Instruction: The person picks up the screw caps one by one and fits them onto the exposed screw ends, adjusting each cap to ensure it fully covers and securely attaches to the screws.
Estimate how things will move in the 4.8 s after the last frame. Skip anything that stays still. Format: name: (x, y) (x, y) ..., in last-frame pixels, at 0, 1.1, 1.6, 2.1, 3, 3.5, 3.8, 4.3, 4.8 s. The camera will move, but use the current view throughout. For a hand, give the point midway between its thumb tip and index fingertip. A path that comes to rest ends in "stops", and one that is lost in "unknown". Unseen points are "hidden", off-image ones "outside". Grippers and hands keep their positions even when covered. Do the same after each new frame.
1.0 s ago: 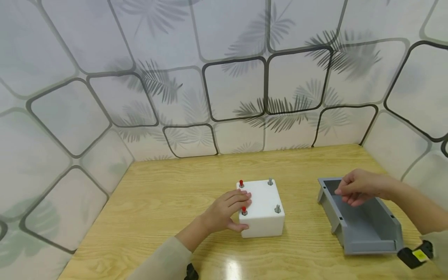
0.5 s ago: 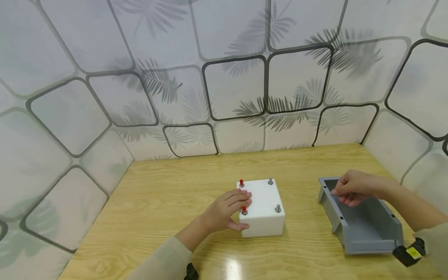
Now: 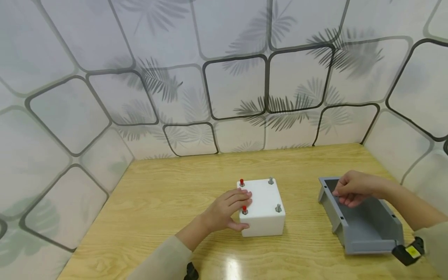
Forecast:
right hand: (334, 197) (333, 206) (334, 206) (337, 213) (336, 226) (337, 227) (337, 226) (337, 224) (340, 223)

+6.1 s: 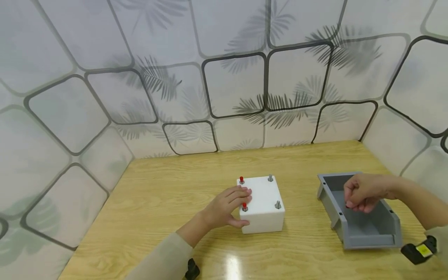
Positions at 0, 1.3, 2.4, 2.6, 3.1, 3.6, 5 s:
small red screw cap: hidden (338, 194) (314, 184) (311, 183) (302, 180) (293, 175) (271, 173)
right hand: (349, 204) (339, 191) (315, 182) (311, 181) (302, 178) (293, 174) (271, 172)

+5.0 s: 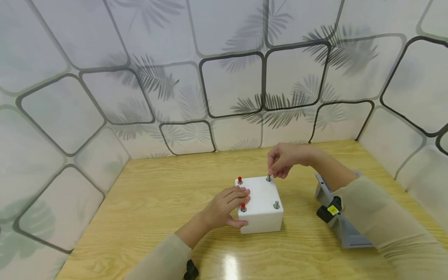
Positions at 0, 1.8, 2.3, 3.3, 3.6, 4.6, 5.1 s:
right hand: (270, 172) (267, 177) (267, 176) (278, 173) (285, 172) (306, 177) (316, 180)

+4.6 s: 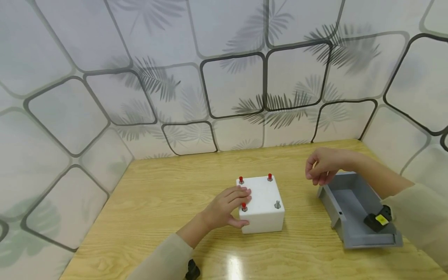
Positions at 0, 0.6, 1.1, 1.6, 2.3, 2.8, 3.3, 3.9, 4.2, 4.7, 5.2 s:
right hand: (307, 177) (318, 180) (329, 181) (336, 185) (339, 193) (341, 201) (345, 209) (343, 217) (340, 219) (340, 224) (340, 225)

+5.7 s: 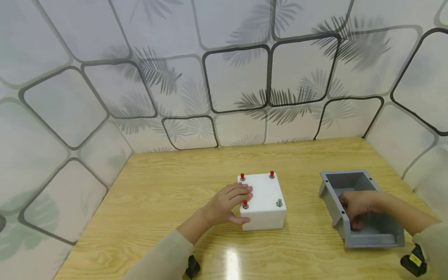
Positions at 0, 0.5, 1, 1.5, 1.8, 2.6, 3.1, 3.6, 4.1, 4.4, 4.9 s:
right hand: (341, 219) (343, 214) (340, 210) (338, 211) (337, 210) (342, 208) (344, 204) (347, 198) (348, 195) (351, 192) (355, 188)

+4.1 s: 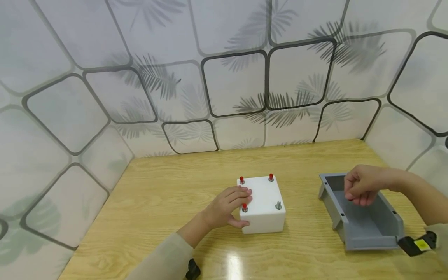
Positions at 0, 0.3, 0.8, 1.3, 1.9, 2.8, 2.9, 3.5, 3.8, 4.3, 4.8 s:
small red screw cap: (350, 200) (352, 197) (355, 194) (353, 192) (343, 192) (324, 191) (321, 192) (307, 190) (300, 190) (290, 191) (282, 195)
right hand: (347, 196) (350, 193) (353, 189) (351, 188) (343, 188) (322, 188) (320, 189) (305, 187) (299, 188) (289, 189) (282, 192)

